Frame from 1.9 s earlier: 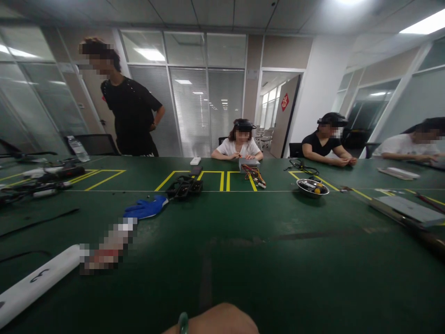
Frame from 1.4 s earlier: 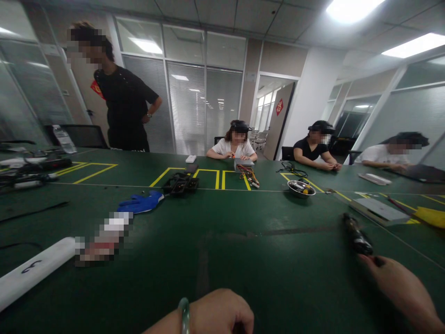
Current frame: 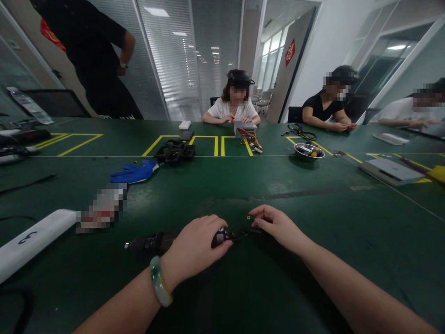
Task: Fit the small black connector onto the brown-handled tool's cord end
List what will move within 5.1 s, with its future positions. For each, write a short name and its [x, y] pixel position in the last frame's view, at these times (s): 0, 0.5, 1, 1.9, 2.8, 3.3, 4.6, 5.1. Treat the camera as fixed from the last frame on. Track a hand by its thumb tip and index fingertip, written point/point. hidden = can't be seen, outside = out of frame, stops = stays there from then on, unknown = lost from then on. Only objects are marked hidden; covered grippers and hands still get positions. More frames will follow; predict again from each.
brown-handled electric screwdriver: [179, 242] [189, 245] [192, 242] [191, 248] [191, 247] [189, 245] [184, 253] [188, 248]
small black connector with cord: [252, 219] [256, 262] [251, 239] [255, 267] [250, 271] [247, 272] [242, 276] [253, 244]
left hand: [231, 243]/[228, 230] [238, 262]/[233, 257] [241, 252]/[242, 251] [236, 272]/[237, 270] [234, 271]/[237, 274] [238, 267]/[240, 270] [215, 282]/[224, 272] [235, 267]/[237, 244]
right hand: [256, 220]/[251, 215] [264, 270]/[255, 260] [252, 245]/[249, 234] [254, 274]/[248, 277] [252, 268]/[243, 273] [253, 271]/[246, 274] [234, 289]/[233, 286] [249, 247]/[245, 243]

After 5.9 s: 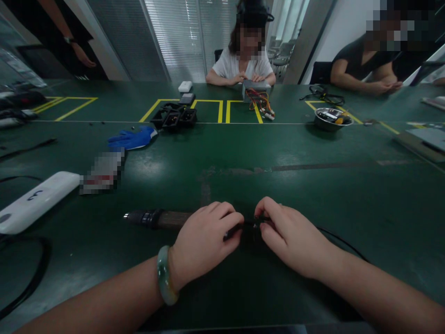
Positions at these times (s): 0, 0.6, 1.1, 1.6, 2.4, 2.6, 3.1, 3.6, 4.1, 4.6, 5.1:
small black connector with cord: [257, 223] [255, 226] [253, 226] [252, 226] [246, 225] [247, 226] [246, 225] [248, 220] [247, 226] stops
right hand: [261, 225]/[258, 219] [259, 225]/[254, 227] [255, 226]/[252, 228] [252, 225]/[250, 227] [252, 226]/[249, 231] [252, 225]/[251, 229] [250, 226]/[248, 231] [253, 219]/[249, 222] [252, 224]/[248, 229] [251, 223]/[247, 230] [251, 226]/[249, 233]

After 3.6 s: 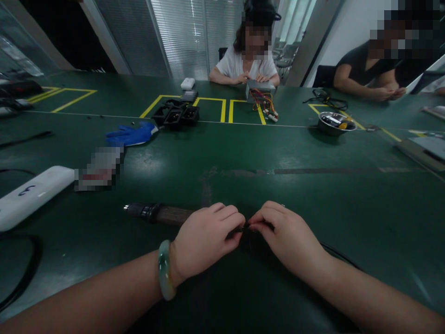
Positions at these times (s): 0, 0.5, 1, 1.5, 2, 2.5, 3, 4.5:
right hand: [256, 223]/[253, 227] [255, 228]/[251, 234] [254, 228]/[251, 235] [254, 230]/[252, 238] [253, 229]/[245, 226] [251, 233]/[245, 229] [252, 227]/[250, 229] [251, 230]/[252, 231]

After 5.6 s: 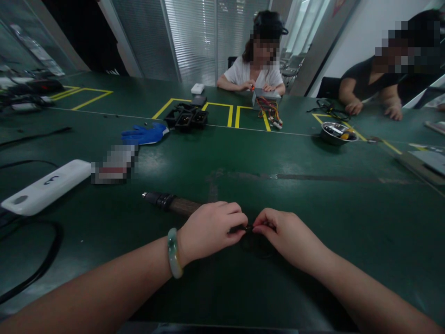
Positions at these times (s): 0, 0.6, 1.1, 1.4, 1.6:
right hand: [258, 226]/[256, 229] [257, 231]/[253, 233] [252, 226]/[251, 227] [246, 233]/[250, 230] [245, 234]/[249, 231]

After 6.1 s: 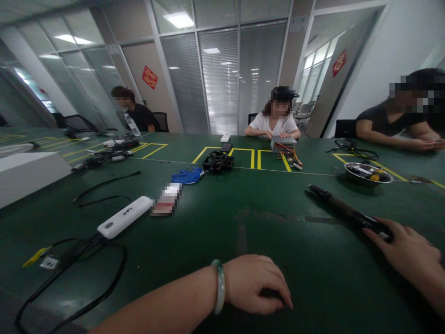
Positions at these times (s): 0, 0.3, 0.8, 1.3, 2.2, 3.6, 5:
brown-handled electric screwdriver: [349, 213] [282, 228] [267, 245] [270, 244] [254, 232] [248, 231] [254, 233]
small black connector with cord: hidden hidden hidden [342, 254] [341, 243] [326, 254] [301, 264]
left hand: [283, 310]/[294, 310] [278, 272]/[290, 255] [283, 272]/[291, 243] [313, 271]/[308, 242] [289, 248]/[287, 229] [288, 247]/[289, 229] [284, 245]/[286, 240]
right hand: [369, 225]/[377, 219] [308, 247]/[304, 227] [301, 264]/[293, 237] [332, 245]/[339, 251] [343, 229]/[342, 231] [323, 276]/[320, 267] [296, 266]/[296, 258]

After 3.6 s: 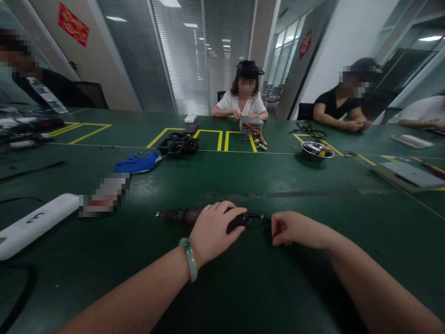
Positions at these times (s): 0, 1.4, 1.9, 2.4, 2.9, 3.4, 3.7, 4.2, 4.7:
small black connector with cord: [280, 226] [256, 240] [256, 232] [257, 233] [256, 235] [263, 230] [275, 235] [278, 235] [258, 223]
left hand: [244, 227]/[247, 209] [240, 226]/[243, 220] [243, 237]/[248, 224] [244, 236]/[248, 222] [243, 238]/[248, 223] [250, 237]/[255, 228] [249, 234]/[255, 229] [251, 233]/[254, 228] [248, 231]/[248, 227]
right hand: [275, 247]/[274, 239] [251, 243]/[252, 235] [251, 236]/[254, 227] [255, 233]/[254, 229] [254, 233]/[254, 229] [258, 236]/[256, 229] [284, 231]/[276, 210] [279, 232]/[279, 240] [260, 227]/[255, 221]

